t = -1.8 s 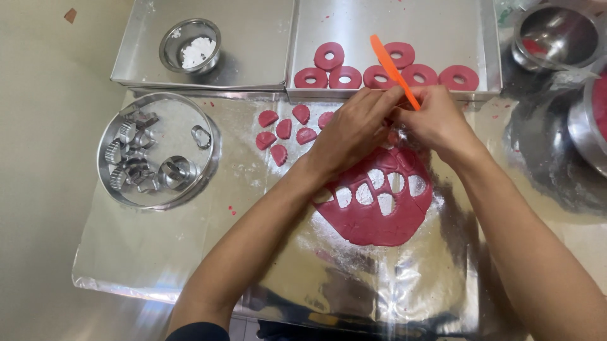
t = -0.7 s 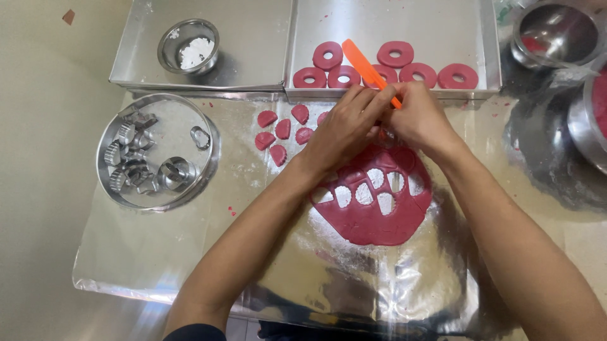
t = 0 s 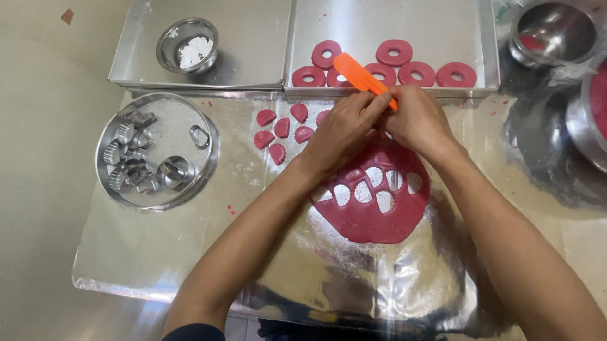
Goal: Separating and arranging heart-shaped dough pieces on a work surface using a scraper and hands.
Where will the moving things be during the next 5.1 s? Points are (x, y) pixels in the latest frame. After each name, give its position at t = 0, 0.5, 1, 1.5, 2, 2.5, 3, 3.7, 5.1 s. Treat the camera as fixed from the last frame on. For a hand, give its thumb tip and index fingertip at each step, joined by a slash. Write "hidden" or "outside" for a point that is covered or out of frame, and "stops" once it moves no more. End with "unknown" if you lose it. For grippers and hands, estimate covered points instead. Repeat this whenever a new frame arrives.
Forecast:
orange plastic spatula: (364, 80) (387, 73) (467, 142) (473, 154) (436, 199) (455, 199) (474, 199) (488, 144) (474, 144)
fluted half-moon metal cutter: hidden hidden (408, 205) (407, 203) hidden hidden hidden hidden (426, 187)
left hand: (371, 129)/(393, 93) (387, 131)/(403, 97) (400, 214)/(427, 186) (403, 213)/(428, 185) (419, 147)/(410, 150) (491, 192)/(497, 141) (493, 183)/(503, 144) (405, 204)/(416, 201) (403, 196)/(425, 182)
right hand: (386, 117)/(377, 113) (391, 123)/(401, 112) (461, 164)/(474, 182) (470, 178)/(490, 194) (454, 203)/(453, 221) (465, 217)/(448, 222) (463, 212)/(473, 220) (507, 152)/(503, 186) (432, 194)/(427, 168)

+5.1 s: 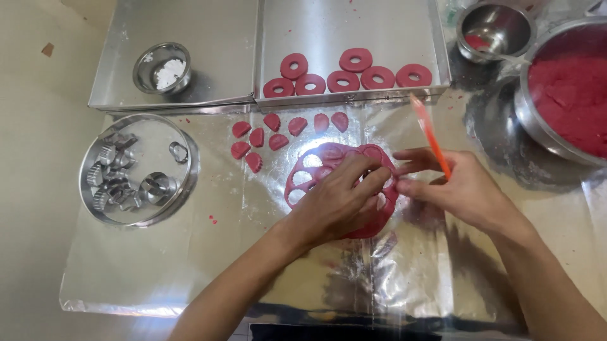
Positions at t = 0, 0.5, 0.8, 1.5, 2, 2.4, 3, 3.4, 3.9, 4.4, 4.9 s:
orange plastic spatula: (431, 137) (374, 119) (343, 113) (260, 129) (255, 126) (359, 132) (368, 158) (363, 163) (357, 179) (337, 215) (331, 228)
fluted half-moon metal cutter: (389, 180) (363, 168) hidden hidden hidden (299, 214) (302, 214) (302, 214) (301, 214) hidden hidden
left hand: (370, 191)/(386, 175) (356, 164)/(367, 140) (348, 158)/(361, 138) (266, 160)/(275, 146) (279, 176)/(281, 142) (312, 229)/(302, 192) (320, 226)/(305, 190) (319, 225)/(304, 188) (318, 225)/(305, 192) (293, 171)/(292, 153) (371, 177)/(362, 137)
right hand: (397, 187)/(393, 163) (346, 163)/(348, 162) (334, 153)/(333, 152) (287, 157)/(279, 160) (291, 158)/(293, 159) (363, 163)/(385, 178) (375, 184)/(390, 198) (374, 187)/(383, 192) (368, 201)/(385, 208) (347, 219)/(371, 241) (347, 223)/(371, 259)

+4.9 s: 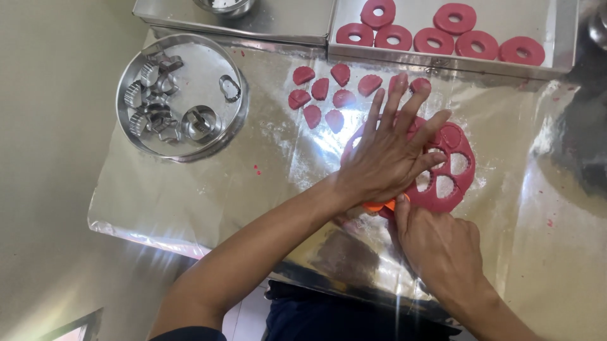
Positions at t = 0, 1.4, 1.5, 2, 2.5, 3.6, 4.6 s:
orange plastic spatula: (381, 205) (468, 130) (469, 130) (471, 129) (442, 134) (456, 150) (423, 203)
fluted half-moon metal cutter: hidden (370, 187) (369, 186) (365, 185) (376, 184) (393, 192) hidden
left hand: (444, 158)/(449, 111) (375, 196)/(378, 165) (374, 196)/(378, 155) (373, 199)/(372, 173) (380, 189)/(381, 158) (404, 204)/(402, 170) (491, 146)/(484, 125)
right hand: (403, 203)/(419, 245) (496, 146)/(513, 198) (496, 147)/(512, 197) (498, 146)/(515, 197) (405, 186)/(391, 163) (458, 176)/(458, 180) (441, 205)/(450, 229)

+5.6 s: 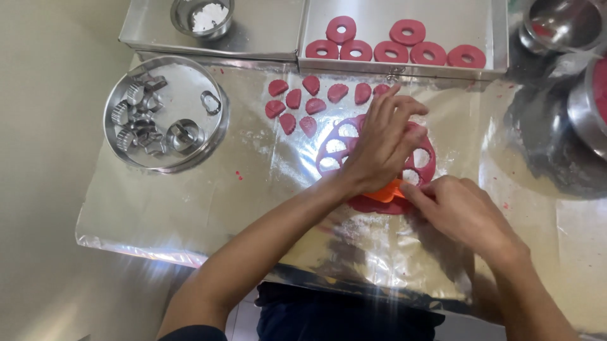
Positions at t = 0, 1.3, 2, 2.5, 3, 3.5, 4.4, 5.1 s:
orange plastic spatula: (389, 191) (454, 128) (358, 72) (319, 55) (395, 39) (419, 45) (442, 139) (443, 148)
fluted half-moon metal cutter: hidden (358, 178) hidden hidden hidden hidden (362, 199) (375, 196)
red half-moon dough piece: hidden (358, 179) hidden hidden hidden hidden (400, 84) (400, 84)
left hand: (420, 129)/(427, 117) (364, 188)/(373, 155) (337, 134)/(346, 107) (312, 93)/(325, 86) (395, 70)/(413, 70) (417, 95)/(443, 59) (373, 205)/(370, 176) (384, 194)/(400, 165)
right hand: (402, 187)/(424, 227) (480, 142)/(478, 184) (329, 123)/(332, 126) (314, 103)/(310, 102) (401, 84)/(404, 85) (423, 82)/(424, 98) (455, 162)/(474, 177) (466, 173)/(479, 181)

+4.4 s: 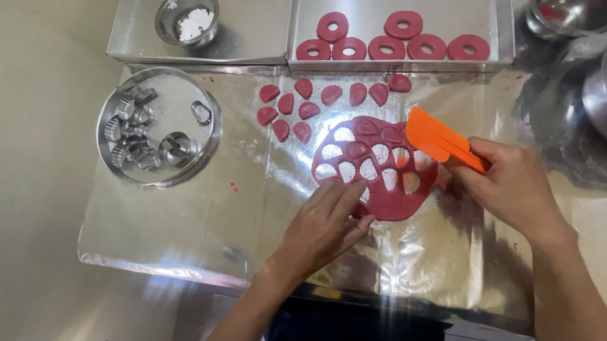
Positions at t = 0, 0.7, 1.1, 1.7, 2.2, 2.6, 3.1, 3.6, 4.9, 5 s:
orange plastic spatula: (445, 140) (446, 150) (450, 150) (449, 151) (452, 155) (462, 155) (442, 174) hidden (464, 127) (466, 127)
fluted half-moon metal cutter: (359, 209) (373, 205) (380, 203) (379, 202) (377, 200) (376, 198) (373, 197) hidden hidden hidden
left hand: (372, 215)/(367, 187) (384, 202)/(399, 173) (375, 215)/(402, 173) (370, 217)/(406, 176) (377, 219)/(396, 172) (374, 210)/(394, 170) (385, 214)/(390, 166) (469, 178)/(461, 132) (378, 216)/(387, 196) (370, 211)/(389, 195)
right hand: (460, 164)/(480, 180) (471, 175)/(486, 183) (471, 175)/(486, 185) (472, 174)/(487, 183) (465, 175)/(478, 188) (471, 178)/(481, 182) (456, 201)/(463, 201) (434, 207)/(447, 215) (488, 141)/(488, 180) (490, 141)/(488, 178)

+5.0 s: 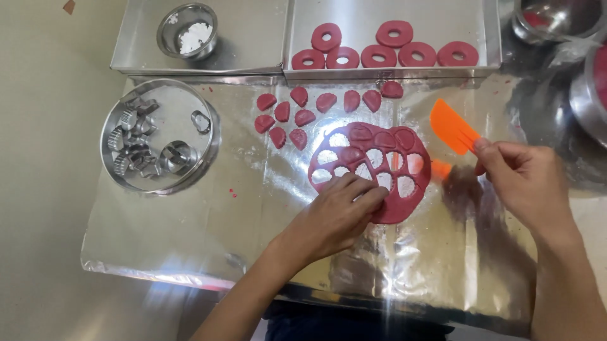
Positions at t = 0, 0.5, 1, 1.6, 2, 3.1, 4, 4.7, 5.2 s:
orange plastic spatula: (457, 129) (455, 132) (453, 129) (466, 68) (456, 34) (473, 115) (468, 127) (460, 143) (422, 208)
fluted half-moon metal cutter: hidden (372, 199) (389, 179) hidden hidden (394, 193) (394, 201) (394, 204) hidden
red half-moon dough piece: hidden (373, 199) (389, 179) hidden hidden (419, 95) stops
left hand: (365, 212)/(383, 196) (368, 206)/(367, 200) (384, 188)/(389, 177) (412, 128)/(460, 104) (438, 92)/(469, 88) (394, 198)/(411, 176) (385, 213)/(412, 175) (385, 215)/(410, 182) (440, 155)/(434, 147)
right hand: (480, 142)/(480, 178) (478, 144)/(480, 179) (410, 175)/(405, 162) (444, 132)/(421, 120) (447, 96)/(427, 101) (453, 144)/(456, 152) (458, 155)/(454, 162) (460, 172)/(461, 184) (442, 206)/(464, 233)

